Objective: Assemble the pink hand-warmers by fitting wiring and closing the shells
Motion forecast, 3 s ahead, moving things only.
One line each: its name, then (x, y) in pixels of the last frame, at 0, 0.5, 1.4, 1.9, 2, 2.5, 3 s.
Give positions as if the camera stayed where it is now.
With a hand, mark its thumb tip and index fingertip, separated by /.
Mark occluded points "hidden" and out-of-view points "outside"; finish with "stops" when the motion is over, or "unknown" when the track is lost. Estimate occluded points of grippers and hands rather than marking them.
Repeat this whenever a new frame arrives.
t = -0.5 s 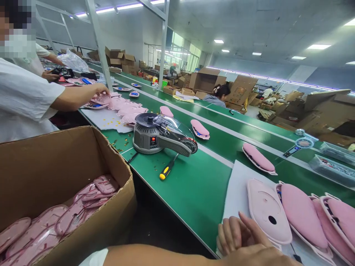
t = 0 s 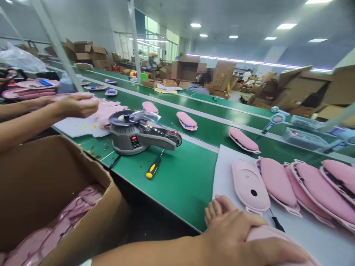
pink hand-warmer with wired shell halves: (275, 248) (245, 223) (224, 199) (221, 200) stops
left hand: (281, 265)/(289, 254) (216, 179)/(229, 174) (218, 207)/(226, 190) (204, 193)/(214, 191) (206, 193)/(214, 192) (209, 196)/(217, 194) (207, 201)/(213, 186)
right hand: (217, 190)/(222, 218) (256, 181)/(231, 211) (237, 203)/(241, 186) (230, 207)/(228, 199) (230, 206)/(228, 199) (228, 203)/(224, 196) (227, 204)/(227, 190)

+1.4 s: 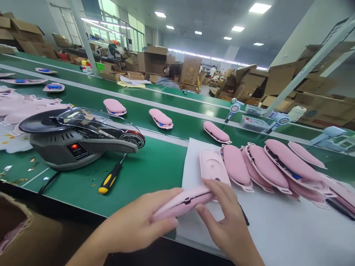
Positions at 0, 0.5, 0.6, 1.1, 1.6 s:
left hand: (176, 216)/(187, 191) (165, 200)/(175, 195) (166, 200)/(176, 195) (170, 202)/(179, 196) (170, 208)/(175, 189)
right hand: (198, 202)/(201, 183) (192, 208)/(190, 200) (192, 207)/(190, 200) (191, 204)/(186, 196) (188, 206)/(189, 190)

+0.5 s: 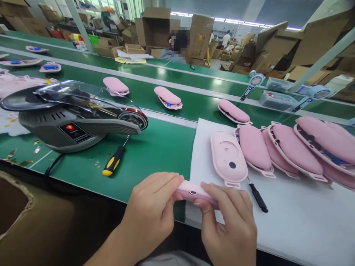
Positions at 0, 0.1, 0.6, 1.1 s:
left hand: (171, 188)/(184, 183) (173, 188)/(184, 183) (178, 190)/(188, 184) (177, 196)/(183, 176)
right hand: (204, 197)/(201, 189) (204, 197)/(201, 188) (202, 192)/(197, 184) (200, 195)/(200, 178)

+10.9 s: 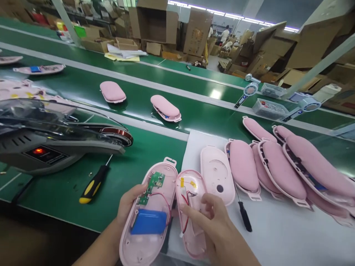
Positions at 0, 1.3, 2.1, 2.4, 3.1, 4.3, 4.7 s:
pink shell with blue battery and circuit board: (150, 213) (143, 214) (142, 215) (143, 217) (142, 220) (148, 224) (151, 228)
pink cover shell with taped wires: (192, 211) (175, 215) (175, 218) (174, 221) (177, 222) (184, 225) (184, 225)
left hand: (151, 187)/(166, 187) (150, 188)/(158, 197) (148, 186)/(163, 201) (150, 187)/(165, 198) (150, 188)/(163, 198) (157, 201)/(172, 175) (142, 204)/(173, 173)
right hand: (210, 222)/(183, 210) (165, 210)/(179, 201) (168, 199)/(170, 204) (169, 202)/(180, 197) (169, 192)/(172, 193) (168, 199)/(171, 206) (174, 203)/(177, 207)

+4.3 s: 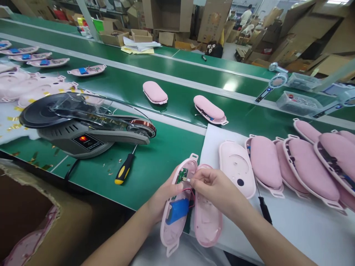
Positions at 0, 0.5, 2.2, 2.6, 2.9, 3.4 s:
pink shell with blue battery and circuit board: (177, 204) (181, 207) (183, 208) (184, 211) (187, 208) (178, 194)
pink cover shell with taped wires: (208, 208) (208, 208) (208, 208) (208, 208) (208, 208) (200, 197)
left hand: (187, 185)/(194, 164) (176, 185)/(195, 163) (182, 176)/(200, 162) (177, 185)/(197, 160) (186, 198)/(195, 162) (185, 174)/(181, 157)
right hand: (192, 186)/(195, 191) (198, 189)/(202, 193) (196, 185)/(201, 194) (198, 189)/(200, 195) (200, 188)/(208, 193) (208, 202)/(213, 184)

